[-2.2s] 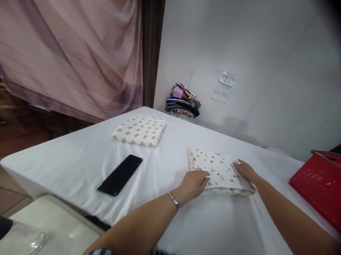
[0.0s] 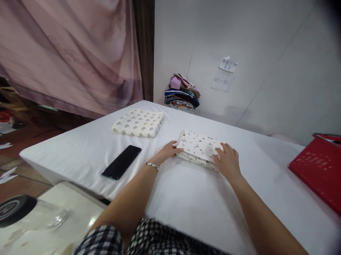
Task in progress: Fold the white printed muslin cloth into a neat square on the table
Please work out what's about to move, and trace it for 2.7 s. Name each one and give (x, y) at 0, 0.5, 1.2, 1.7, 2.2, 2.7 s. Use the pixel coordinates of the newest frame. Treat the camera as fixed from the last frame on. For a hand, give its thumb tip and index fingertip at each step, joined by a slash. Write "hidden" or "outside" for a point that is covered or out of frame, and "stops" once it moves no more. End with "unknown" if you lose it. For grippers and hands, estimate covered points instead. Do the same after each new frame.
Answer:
right hand: (216, 155)/(215, 151) (188, 153)/(186, 152) (190, 155)/(185, 154) (189, 157)/(183, 156) (225, 169)/(220, 166) (235, 165)/(236, 172)

